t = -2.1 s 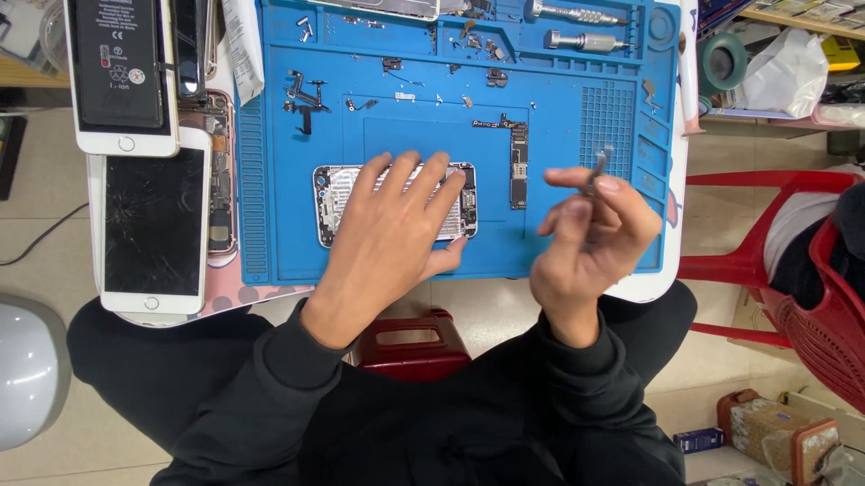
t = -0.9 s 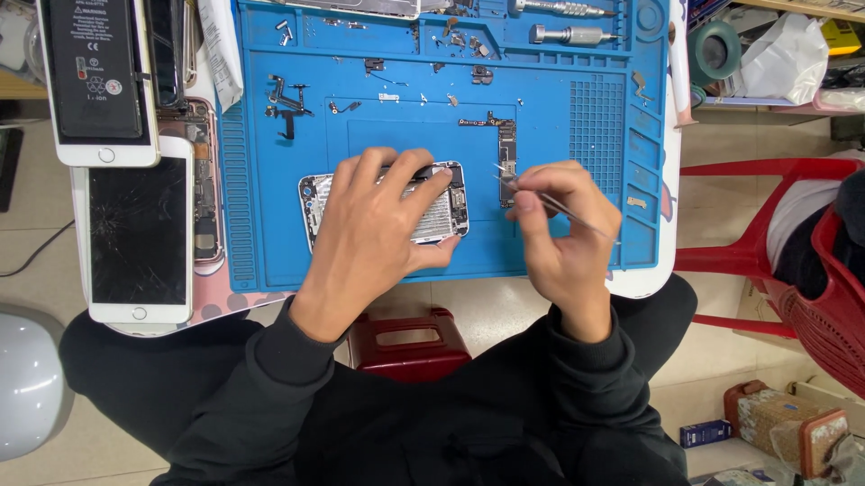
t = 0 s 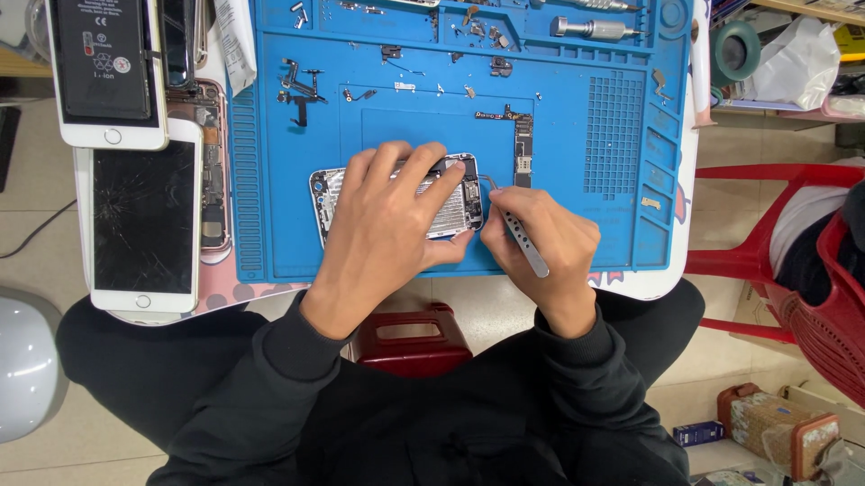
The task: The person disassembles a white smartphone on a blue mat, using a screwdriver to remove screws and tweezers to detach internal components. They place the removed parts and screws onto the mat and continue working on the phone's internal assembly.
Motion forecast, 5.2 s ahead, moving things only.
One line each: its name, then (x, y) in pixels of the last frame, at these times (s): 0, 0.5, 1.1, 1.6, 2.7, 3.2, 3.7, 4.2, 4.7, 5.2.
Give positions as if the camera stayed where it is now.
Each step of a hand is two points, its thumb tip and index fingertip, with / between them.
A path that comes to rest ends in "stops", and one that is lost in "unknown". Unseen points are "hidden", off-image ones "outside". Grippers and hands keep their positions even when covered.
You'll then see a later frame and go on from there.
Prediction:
curved metal tweezers: (518, 231) (512, 232) (509, 234) (506, 237) (633, 148) (630, 152) (627, 173) (544, 196) (567, 191) (545, 225)
small silver metal bracket: hidden hidden hidden hidden hidden hidden (551, 152) (471, 204) hidden hidden
left hand: (470, 231)/(455, 167) (470, 231)/(457, 165) (472, 228)/(457, 164) (470, 230)/(457, 164) (466, 239)/(461, 164) (469, 222)/(463, 164) (465, 191)/(470, 169) (465, 192)/(459, 185) (463, 188)/(461, 188) (464, 192)/(468, 184)
right hand: (499, 200)/(493, 199) (497, 199)/(490, 200) (493, 202)/(488, 201) (490, 204)/(488, 203) (613, 137)/(615, 117) (609, 135)/(599, 131) (601, 158)/(584, 153) (515, 190)/(500, 193) (539, 184)/(523, 187) (499, 212)/(498, 208)

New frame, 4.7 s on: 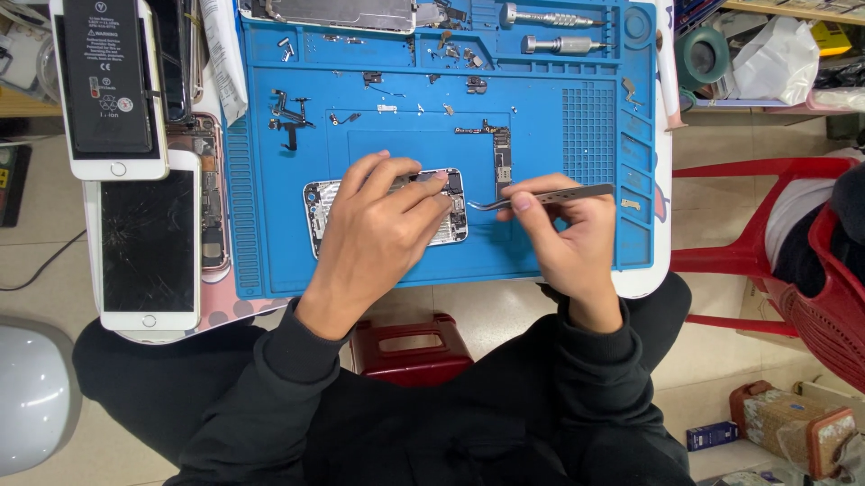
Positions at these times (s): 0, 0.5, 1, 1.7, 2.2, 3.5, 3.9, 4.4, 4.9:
curved metal tweezers: (545, 197) (525, 229) (522, 232) (541, 208) (517, 176) (513, 171) (517, 178) (513, 189) (512, 189)
right hand: (518, 192)/(504, 195) (482, 220)/(480, 216) (481, 220)/(476, 220) (506, 198)/(505, 199) (494, 169)/(488, 175) (491, 167)/(485, 174) (491, 168)/(488, 168) (490, 179)/(485, 178) (490, 180)/(484, 180)

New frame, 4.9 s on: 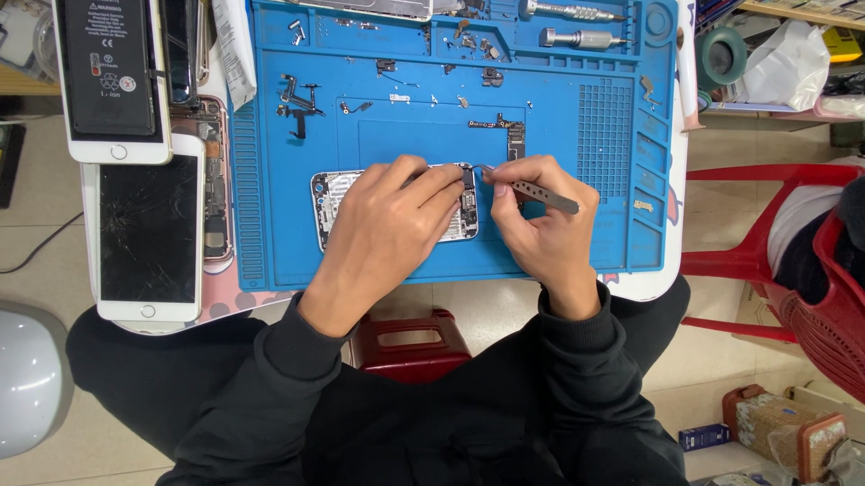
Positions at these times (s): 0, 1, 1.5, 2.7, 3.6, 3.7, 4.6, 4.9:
curved metal tweezers: (528, 188) (570, 142) (566, 156) (630, 219) stops
silver precision screwdriver: (582, 38) (582, 38) (582, 38) outside outside outside (542, 161) (532, 147)
left hand: (455, 193)/(459, 181) (472, 264)/(452, 184) (460, 241)/(456, 196) (458, 242)/(449, 201) (458, 240)/(448, 201) (458, 242)/(447, 201) (463, 241)/(452, 197) (466, 240)/(454, 195)
right hand: (503, 177)/(496, 177) (572, 155)/(562, 133) (561, 168)/(555, 141) outside outside outside (531, 143)/(516, 155) (500, 157)/(517, 111)

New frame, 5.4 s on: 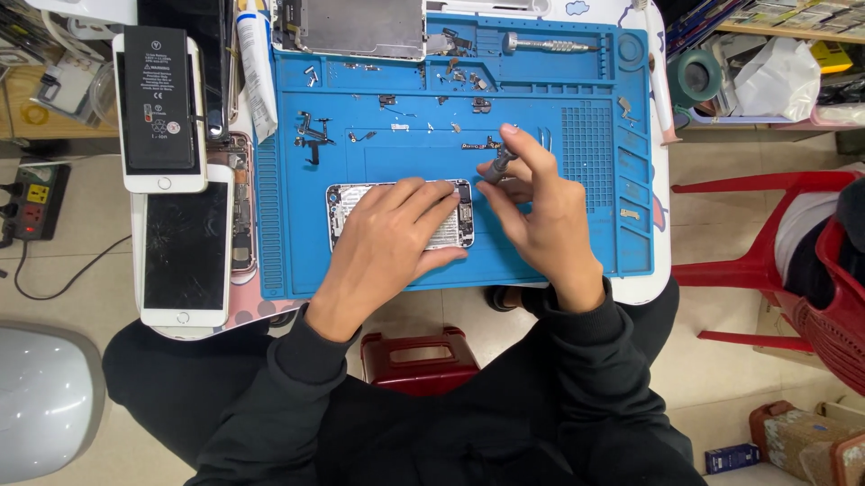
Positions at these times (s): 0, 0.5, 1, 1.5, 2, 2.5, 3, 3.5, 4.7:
silver precision screwdriver: (497, 165) (498, 157) (496, 159) (495, 160) (484, 162) (480, 161) (481, 163) stops
right hand: (485, 184)/(506, 128) (476, 171)/(525, 117) (475, 171)/(519, 123) (475, 171)/(507, 130) (478, 158)/(484, 137) (480, 150)/(484, 129) (477, 153)/(484, 139) (490, 149)/(485, 127) (480, 153)/(488, 145)

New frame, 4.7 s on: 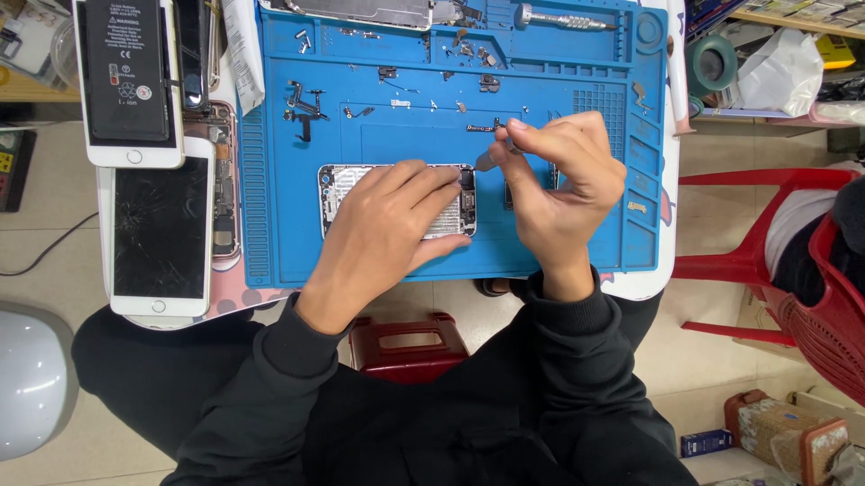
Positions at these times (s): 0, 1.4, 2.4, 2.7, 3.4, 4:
silver precision screwdriver: (493, 153) (495, 173) (496, 176) (493, 177) (634, 155) (688, 30)
left hand: (467, 238)/(455, 191) (444, 179)/(440, 181) (436, 191)/(437, 181) (446, 178)/(444, 182) (451, 177)/(445, 176) (456, 198)/(455, 171)
right hand: (492, 136)/(503, 127) (457, 181)/(464, 138) (469, 175)/(463, 173) (466, 172)/(461, 173) (663, 128)/(636, 144) (676, 19)/(673, 27)

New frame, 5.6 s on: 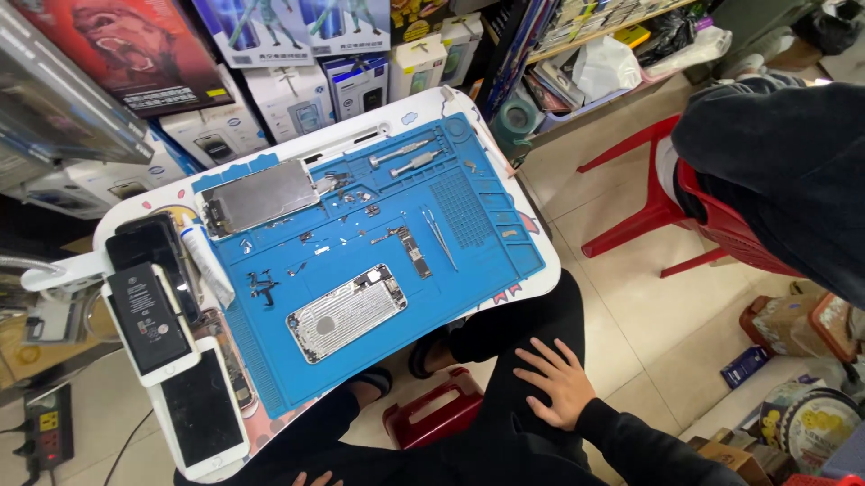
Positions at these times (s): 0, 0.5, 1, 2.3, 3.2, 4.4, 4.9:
right hand: (527, 396)/(514, 369) (537, 407)/(512, 379) (542, 393)/(521, 388) (542, 419)/(510, 407) (537, 395)/(511, 399) (533, 400)/(511, 394) (532, 403)/(513, 398)

